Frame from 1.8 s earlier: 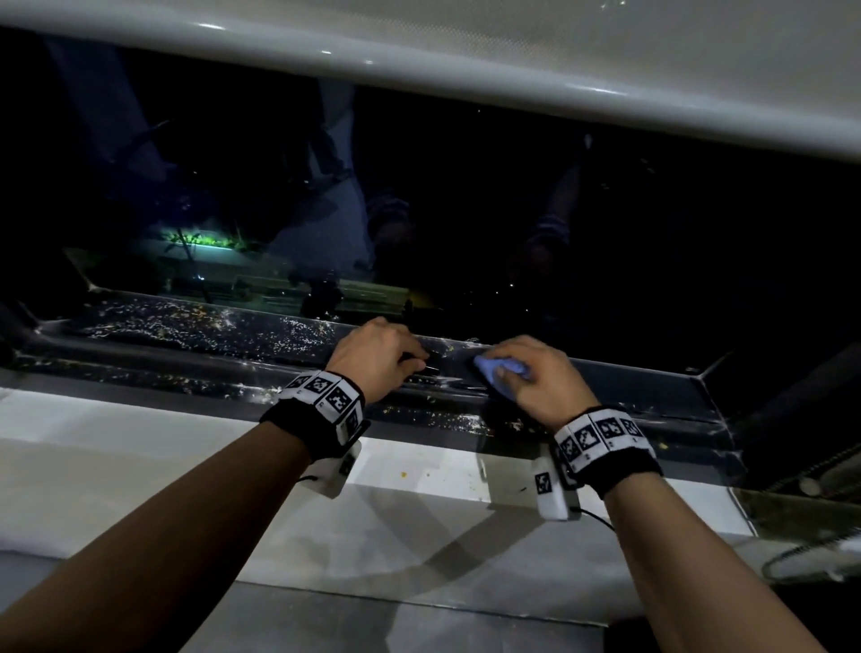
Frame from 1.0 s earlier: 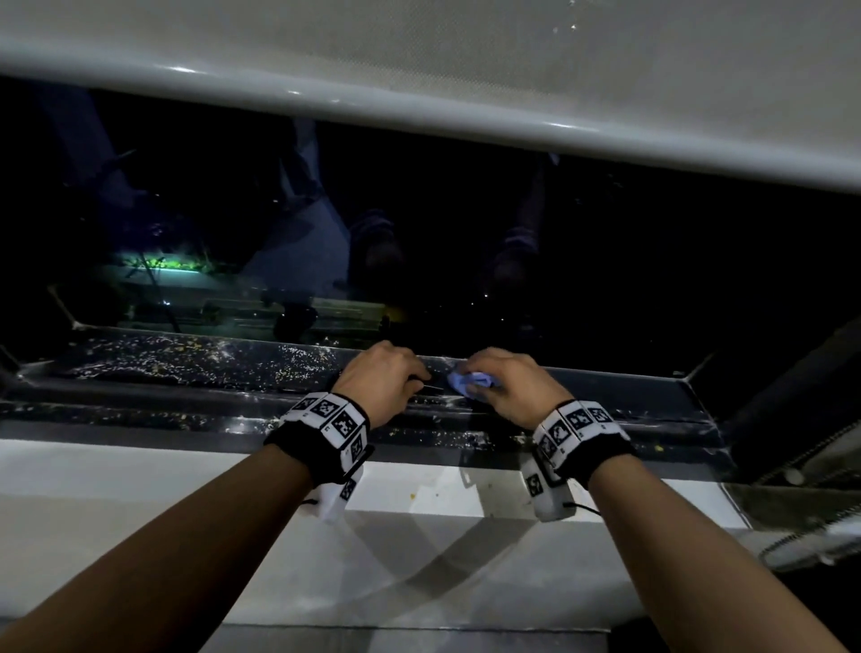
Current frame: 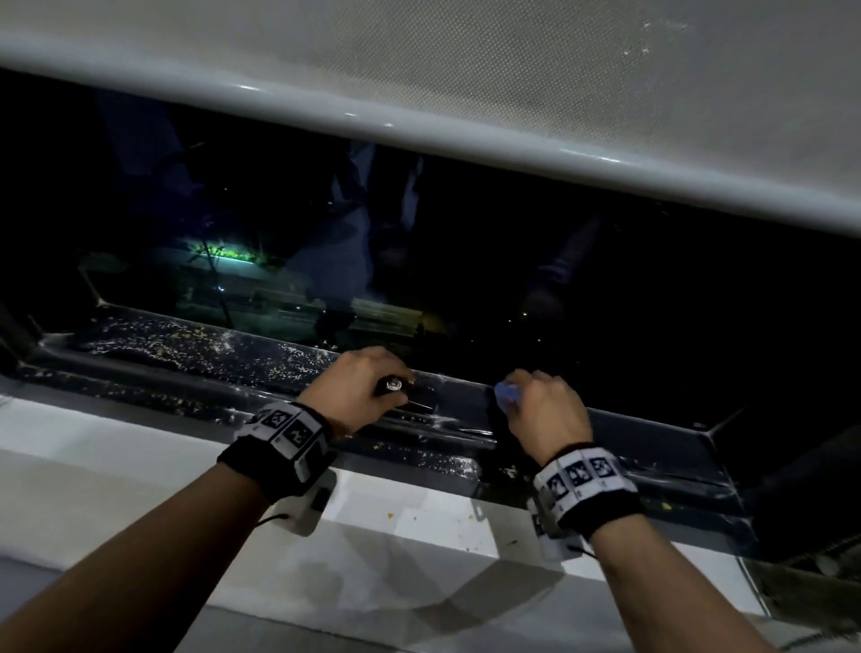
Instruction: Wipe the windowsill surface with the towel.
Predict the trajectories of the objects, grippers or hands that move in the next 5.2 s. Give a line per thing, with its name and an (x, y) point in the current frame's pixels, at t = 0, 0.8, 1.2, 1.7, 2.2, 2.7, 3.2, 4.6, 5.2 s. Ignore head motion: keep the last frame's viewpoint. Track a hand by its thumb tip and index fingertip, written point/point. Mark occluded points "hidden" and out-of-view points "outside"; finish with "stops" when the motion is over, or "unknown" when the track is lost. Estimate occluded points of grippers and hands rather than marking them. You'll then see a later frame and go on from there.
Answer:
small blue towel: (507, 394) (439, 381) (429, 376) (421, 364) (366, 364) (360, 362) (347, 369) (287, 363) (323, 391)
left hand: (403, 399)/(410, 383) (332, 398)/(333, 396) (308, 399)/(312, 385) (301, 398)/(307, 389) (301, 398)/(305, 390) (300, 399)/(305, 391) (298, 398)/(305, 389) (294, 349)/(308, 326) (326, 394)/(345, 368)
right hand: (515, 405)/(508, 394) (451, 392)/(440, 386) (437, 379)/(436, 385) (423, 360)/(417, 353) (380, 361)/(355, 363) (364, 367)/(350, 364) (360, 372)/(340, 372) (321, 392)/(300, 346) (382, 390)/(392, 380)

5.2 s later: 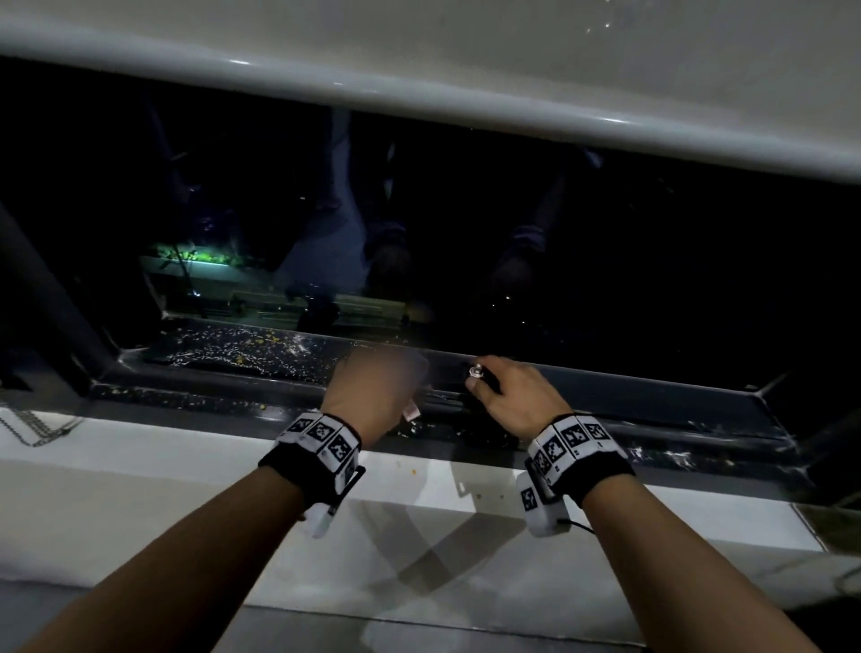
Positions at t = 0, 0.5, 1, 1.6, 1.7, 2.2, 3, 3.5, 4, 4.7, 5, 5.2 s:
small blue towel: (408, 384) (406, 378) (443, 359) (427, 362) (392, 370) (405, 400) (412, 386) (517, 412) (429, 390) (569, 412) (596, 385) (588, 368)
left hand: (413, 387)/(424, 361) (413, 397)/(412, 384) (435, 362)/(447, 361) (424, 362)/(427, 370) (385, 377)/(377, 384) (404, 397)/(412, 398) (396, 392)/(400, 398) (506, 418)/(510, 417) (419, 393)/(416, 409) (570, 395)/(563, 383) (587, 407)/(589, 371) (503, 401)/(509, 389)
right hand: (469, 378)/(471, 368) (472, 380)/(473, 362) (473, 380)/(473, 362) (471, 380)/(474, 369) (472, 380)/(475, 363) (472, 379)/(473, 365) (473, 381)/(473, 361) (536, 391)/(526, 372) (549, 389)/(536, 375) (593, 364)/(577, 361) (593, 367)/(577, 359) (590, 375)/(587, 354)

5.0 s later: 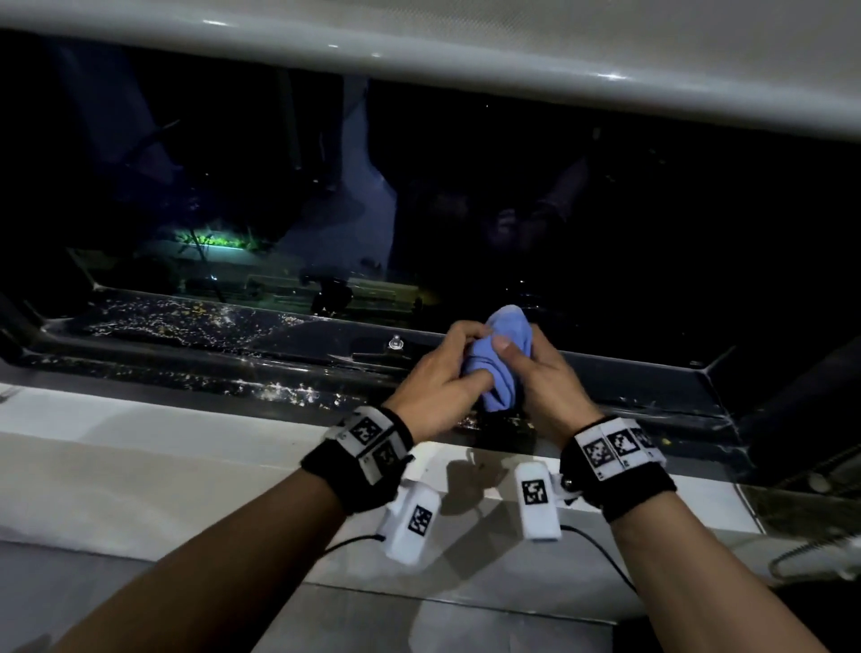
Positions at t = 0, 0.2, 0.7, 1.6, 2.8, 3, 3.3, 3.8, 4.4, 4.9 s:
small blue towel: (499, 355) (512, 341) (504, 347) (473, 351) (455, 372) (498, 383) (477, 416) (536, 385) (522, 358) (479, 346)
left hand: (485, 377)/(491, 341) (410, 372)/(420, 360) (393, 376)/(401, 369) (390, 375)/(399, 368) (389, 373)/(399, 373) (388, 374)/(399, 374) (422, 384)/(425, 383) (420, 377)/(436, 375) (421, 378)/(439, 373) (391, 375)/(395, 373)
right hand: (495, 337)/(490, 330) (512, 347)/(515, 326) (508, 355)/(507, 337) (483, 362)/(469, 353) (473, 379)/(451, 364) (502, 384)/(479, 371) (481, 407)/(460, 397) (550, 391)/(532, 377) (524, 361)/(506, 348) (485, 351)/(473, 343)

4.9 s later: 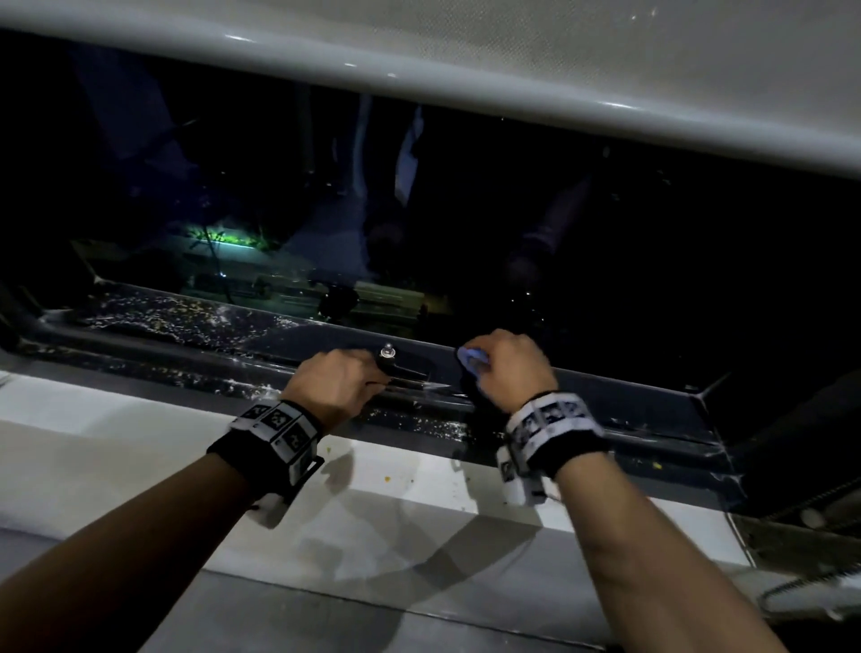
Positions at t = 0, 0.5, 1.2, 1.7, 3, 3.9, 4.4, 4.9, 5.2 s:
small blue towel: (472, 358) (481, 362) (453, 424) (583, 392) (459, 373) (295, 401) (281, 341) (290, 325) (269, 334)
left hand: (381, 383)/(386, 381) (382, 382)/(388, 380) (382, 383)/(383, 386) (428, 396)/(437, 393) (315, 371)/(321, 369) (262, 370)/(279, 358) (193, 357)/(217, 351) (196, 355)/(214, 344) (149, 333)/(160, 321)
right hand: (477, 364)/(466, 355) (488, 364)/(474, 351) (453, 417)/(436, 402) (591, 411)/(593, 385) (463, 370)/(446, 367) (297, 408)/(297, 408) (281, 341)/(274, 324) (290, 337)/(273, 318) (279, 333)/(265, 331)

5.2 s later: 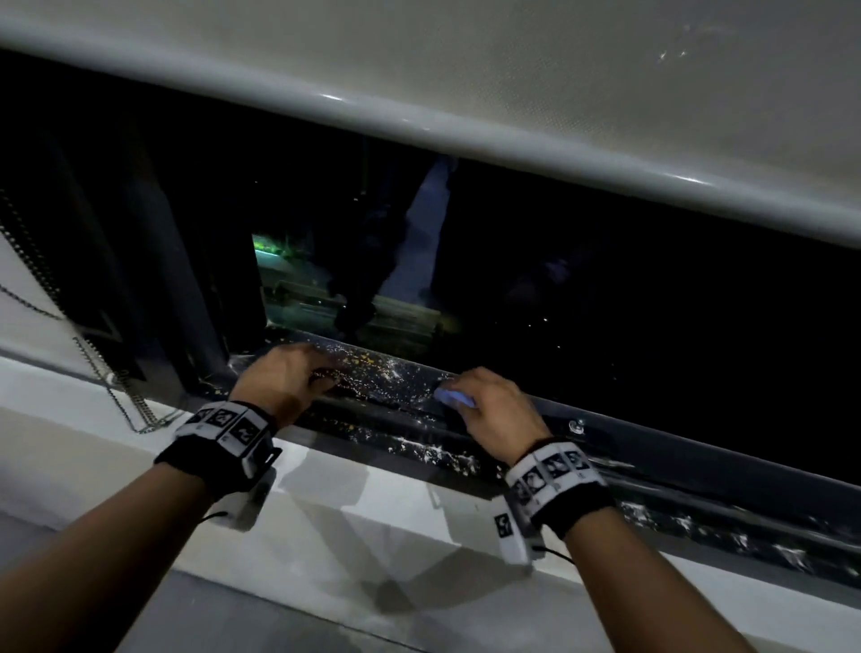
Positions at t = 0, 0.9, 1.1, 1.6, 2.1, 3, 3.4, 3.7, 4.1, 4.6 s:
small blue towel: (453, 397) (408, 407) (452, 387) (502, 406) (459, 373) (410, 381) (361, 419) (428, 386) (441, 379) (419, 388)
left hand: (333, 386)/(339, 373) (334, 387)/(330, 383) (333, 386)/(330, 379) (328, 388)/(330, 380) (328, 387)/(329, 381) (329, 388)/(333, 377) (327, 388)/(331, 377) (323, 387)/(329, 377) (295, 388)/(302, 371) (282, 384)/(293, 378)
right hand: (464, 397)/(447, 393) (417, 410)/(400, 403) (444, 387)/(433, 377) (499, 409)/(498, 391) (452, 386)/(445, 365) (408, 377)/(397, 364) (359, 415)/(343, 405) (442, 398)/(431, 379) (435, 378)/(439, 366) (421, 374)/(430, 371)

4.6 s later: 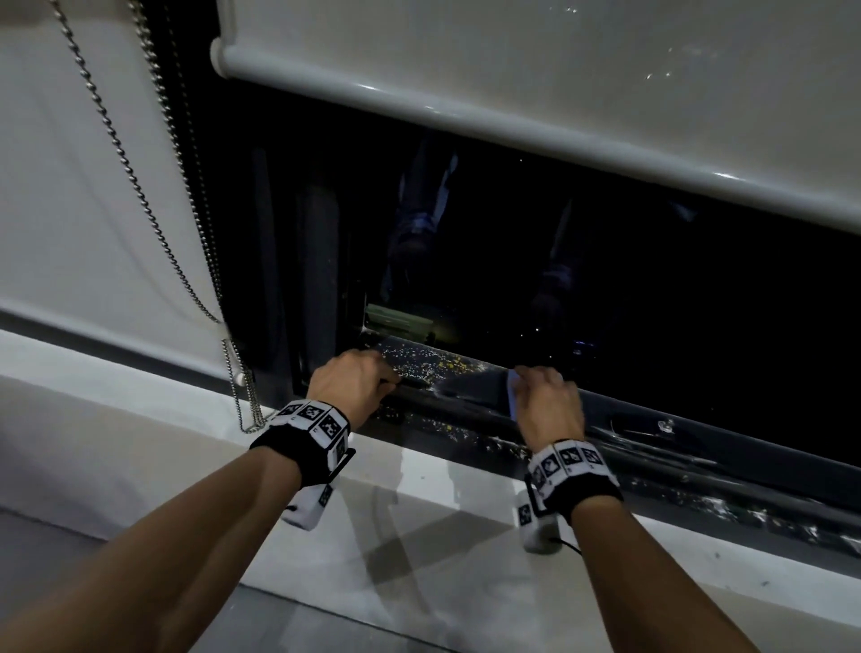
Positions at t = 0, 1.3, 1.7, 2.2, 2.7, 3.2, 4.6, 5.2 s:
small blue towel: (514, 390) (463, 381) (449, 408) (449, 418) (457, 420) (486, 399) (628, 410) (686, 417)
left hand: (390, 387)/(397, 381) (387, 387)/(396, 378) (379, 387)/(398, 378) (390, 396)/(398, 380) (394, 391)/(398, 384) (397, 387)/(398, 387) (402, 389)/(403, 383) (593, 437)/(590, 423)
right hand: (521, 378)/(520, 375) (460, 383)/(445, 369) (445, 403)/(430, 393) (453, 409)/(440, 402) (461, 412)/(448, 399) (492, 407)/(484, 385) (616, 386)/(616, 392) (678, 403)/(672, 399)

